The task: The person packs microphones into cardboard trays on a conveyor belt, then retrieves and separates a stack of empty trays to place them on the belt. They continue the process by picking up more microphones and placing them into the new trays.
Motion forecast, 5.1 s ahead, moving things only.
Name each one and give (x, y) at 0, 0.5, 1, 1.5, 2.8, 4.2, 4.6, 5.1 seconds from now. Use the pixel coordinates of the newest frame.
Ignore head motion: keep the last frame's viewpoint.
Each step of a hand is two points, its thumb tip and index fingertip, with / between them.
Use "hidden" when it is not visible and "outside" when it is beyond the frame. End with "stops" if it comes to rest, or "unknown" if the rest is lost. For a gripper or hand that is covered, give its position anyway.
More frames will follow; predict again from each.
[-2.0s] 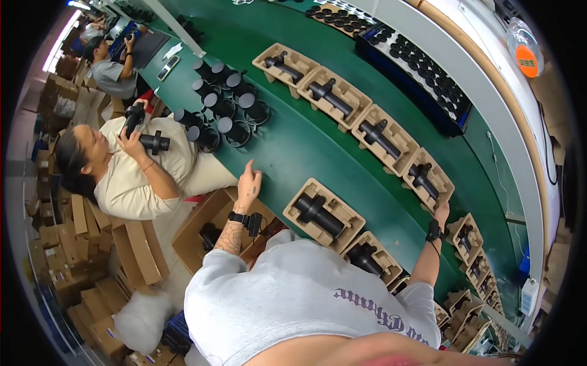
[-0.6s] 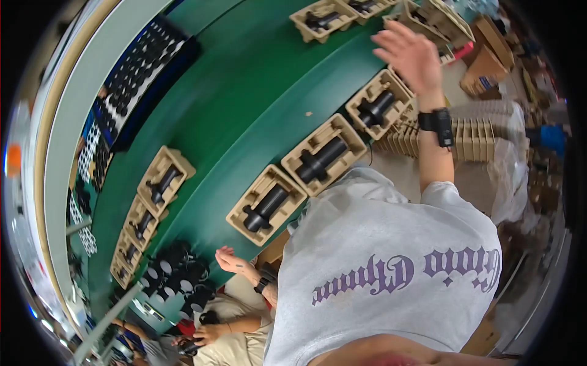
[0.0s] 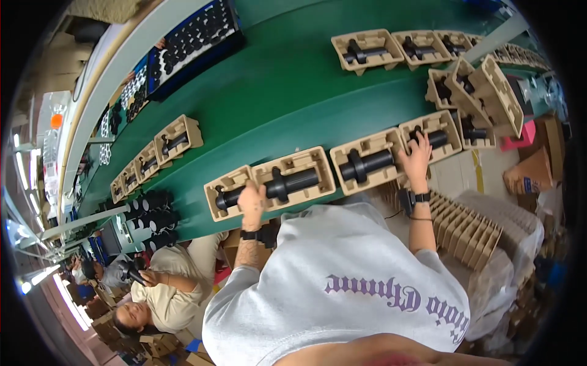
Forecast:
cardboard tray with microphone: (229, 194) (226, 96) (245, 90) stops
cardboard tray with microphone: (293, 178) (285, 66) (313, 67) stops
left hand: (261, 185)/(252, 188) (253, 78)/(244, 81) (282, 76)/(271, 77) (290, 77)/(286, 78) (255, 171)/(240, 165) (245, 175)/(246, 178) (243, 176)/(244, 178) (237, 175)/(238, 180)
right hand: (401, 150)/(409, 143) (397, 148)/(406, 144) (398, 145)/(407, 146) (398, 145)/(409, 138) (328, 149)/(332, 133) (304, 154)/(308, 137) (301, 155)/(306, 138) (300, 158)/(304, 140)

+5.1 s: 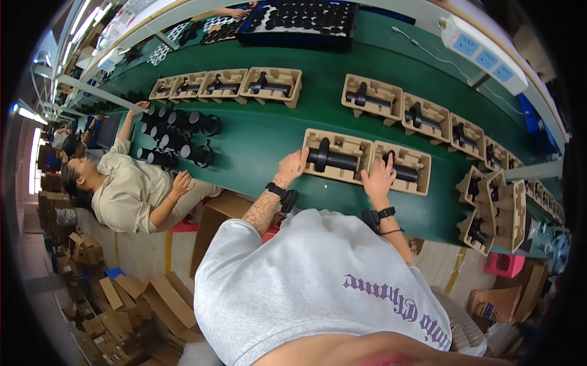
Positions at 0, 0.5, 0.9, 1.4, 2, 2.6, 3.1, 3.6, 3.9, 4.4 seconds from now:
cardboard tray with microphone: (271, 86) (275, 84) (283, 85) (282, 87) (260, 87) (257, 91) (254, 87) (259, 87) (251, 88) (252, 87)
cardboard tray with microphone: (337, 156) (337, 156) (337, 156) (343, 159) (346, 146) (308, 77) (310, 106) (312, 103) (311, 96) (311, 96)
cardboard tray with microphone: (401, 168) (401, 168) (401, 168) (404, 170) (398, 161) (346, 92) (360, 107) (364, 110) (388, 96) (388, 96)
left hand: (306, 148)/(299, 153) (303, 101)/(305, 86) (313, 99)/(316, 81) (313, 101)/(317, 84) (285, 97)/(290, 82) (282, 102)/(284, 94) (283, 91)/(278, 82) (287, 94)/(284, 85) (280, 94)/(275, 88) (281, 93)/(275, 84)
right hand: (366, 170)/(377, 159) (368, 171)/(379, 159) (373, 173)/(383, 162) (376, 173)/(384, 163) (378, 161)/(383, 151) (328, 84)/(332, 83) (331, 104)/(339, 100) (332, 100)/(339, 100) (327, 134)/(334, 124) (344, 114)/(356, 103)

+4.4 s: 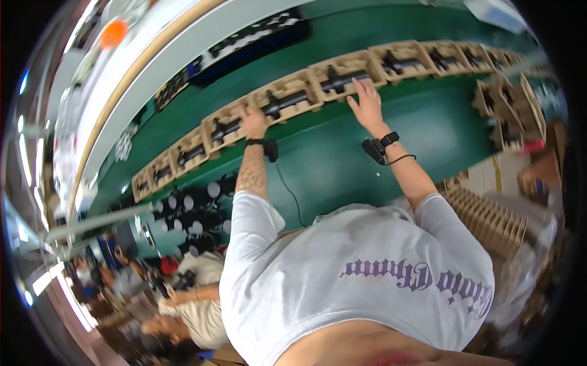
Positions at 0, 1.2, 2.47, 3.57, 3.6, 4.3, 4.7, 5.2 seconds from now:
cardboard tray with microphone: (227, 126) (247, 101) stops
molded cardboard tray: (530, 108) (535, 114) (306, 195) (292, 183) stops
black microphone: hidden hidden (262, 220) (296, 196) stops
left hand: (261, 112)/(249, 107) (439, 142)/(441, 132) (257, 237)/(261, 224) (295, 233)/(288, 233) (305, 237)/(299, 238) (345, 246)/(338, 247) (317, 243)/(317, 238) (309, 228)/(309, 221)
right hand: (350, 98)/(356, 80) (539, 145)/(543, 143) (332, 210)/(312, 188) (404, 165)/(399, 158) (414, 171)/(409, 165) (428, 212)/(427, 215) (408, 213)/(406, 212) (414, 215)/(413, 212)

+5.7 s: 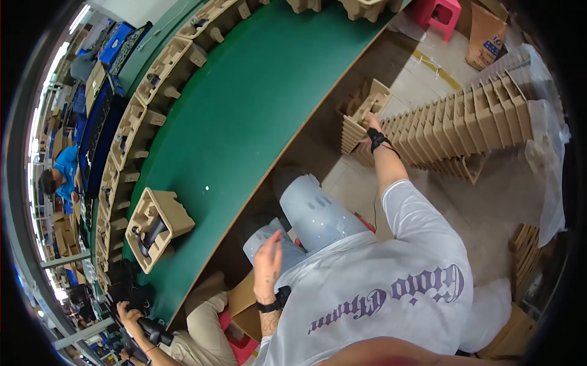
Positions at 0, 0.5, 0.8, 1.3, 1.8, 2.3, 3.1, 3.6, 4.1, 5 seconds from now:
molded cardboard tray: (369, 103) (375, 105) (367, 154) (196, 184) (182, 190) (197, 300) (196, 281) (161, 250) stops
molded cardboard tray: hidden (369, 115) (368, 161) (241, 140) (228, 141) (242, 252) (223, 124) (205, 117) (214, 153) (169, 132)
molded cardboard tray: hidden (364, 124) (370, 168) (270, 113) (248, 113) (268, 241) (255, 138) (233, 141) (245, 113) (273, 107)
left hand: (276, 245)/(275, 233) (317, 207)/(319, 193) (363, 225)/(369, 205) (228, 185)/(243, 174) (193, 184)/(208, 159) (207, 321)/(195, 272) (214, 274)/(207, 273) (169, 225)/(168, 232) (186, 178)/(202, 185) (182, 102)/(173, 91)
right hand: (363, 116)/(366, 117) (385, 130)/(386, 131) (398, 172)/(389, 159) (283, 176)/(202, 111) (283, 161)/(181, 122) (355, 281)/(200, 267) (287, 146)/(262, 67) (255, 132)/(237, 61) (281, 150)/(185, 126) (325, 109)/(309, 90)

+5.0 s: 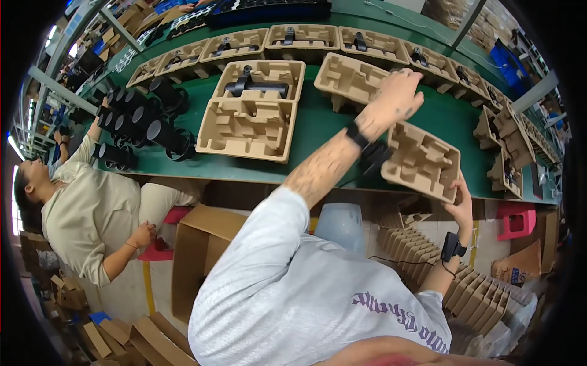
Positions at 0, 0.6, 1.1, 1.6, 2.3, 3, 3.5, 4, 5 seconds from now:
molded cardboard tray: (360, 81) (356, 85) (344, 85) stops
molded cardboard tray: (422, 161) (383, 149) (359, 135) stops
black microphone: (171, 138) (171, 138) (158, 147) (222, 116) (233, 124) stops
black microphone: (117, 156) (117, 156) (117, 156) (117, 156) (117, 156) (116, 156) (111, 155) (227, 184) (339, 88)
black microphone: (104, 152) (104, 152) (104, 152) (104, 152) (104, 152) (108, 167) (119, 176) (197, 240) (258, 185)
left hand: (413, 95)/(413, 81) (363, 122)/(362, 104) (140, 139)/(132, 134) (165, 110)/(163, 96) (155, 111)/(133, 101) (104, 142)/(91, 134) (103, 153)/(100, 147) (245, 184)/(258, 177) (288, 131)/(295, 129)
right hand: (446, 202)/(453, 184) (415, 178)/(414, 156) (330, 153)/(312, 112) (238, 131)/(233, 102) (276, 137)/(264, 115) (436, 171)/(432, 160) (428, 179)/(423, 169) (233, 206)/(216, 143) (306, 182)/(274, 139)

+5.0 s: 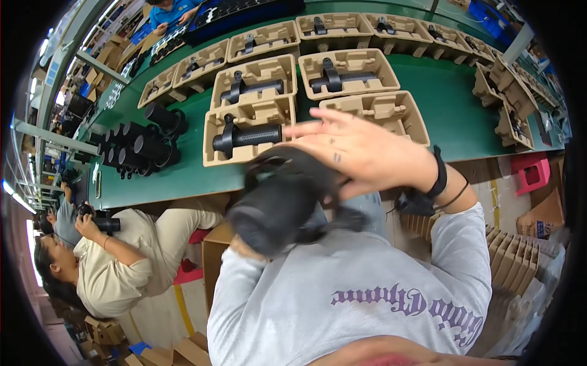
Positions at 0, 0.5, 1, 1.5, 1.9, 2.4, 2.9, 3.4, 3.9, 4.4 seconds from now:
molded cardboard tray: (255, 84) (255, 84) (255, 84) (255, 81) (254, 86) (274, 80) (270, 78) stops
black microphone: (250, 89) (250, 89) (250, 89) (255, 87) (241, 94) (263, 88) (258, 86) stops
molded cardboard tray: (249, 131) (249, 131) (249, 131) (257, 131) (271, 139) (300, 131) (267, 131) stops
molded cardboard tray: (349, 73) (349, 73) (349, 73) (346, 74) (347, 70) (328, 75) (330, 75) (330, 75) (330, 75) hidden
molded cardboard tray: (378, 117) (378, 117) (378, 117) (354, 134) (353, 127) (372, 130) stops
black microphone: (247, 137) (247, 137) (247, 137) (252, 138) (268, 141) (292, 132) (260, 135) stops
black microphone: (341, 79) (341, 79) (341, 79) (335, 80) (335, 76) (327, 80) (335, 76) (335, 76) (335, 76) hidden
black microphone: (284, 201) (360, 125) (363, 133) (354, 136) (358, 126) (349, 133) (353, 129) stops
stack of empty cardboard trays: hidden hidden hidden hidden hidden (324, 205) (324, 205) (346, 198) (320, 206) (187, 239)
left hand: (302, 137)/(310, 134) (355, 142)/(371, 117) (315, 110)/(313, 83) (258, 122)/(259, 93) (292, 109)/(290, 94) (314, 102)/(314, 89) (208, 122)/(212, 108) (208, 191)/(207, 168) (214, 186)/(216, 160) (242, 260)/(252, 268)
right hand: (334, 189)/(295, 153) (396, 142)/(372, 113) (375, 162)/(374, 120) (365, 118)/(340, 80) (371, 111)/(347, 78) (355, 130)/(357, 94) (344, 226)/(350, 226) (353, 197)/(352, 198) (337, 231)/(340, 224) (311, 282)/(318, 273)

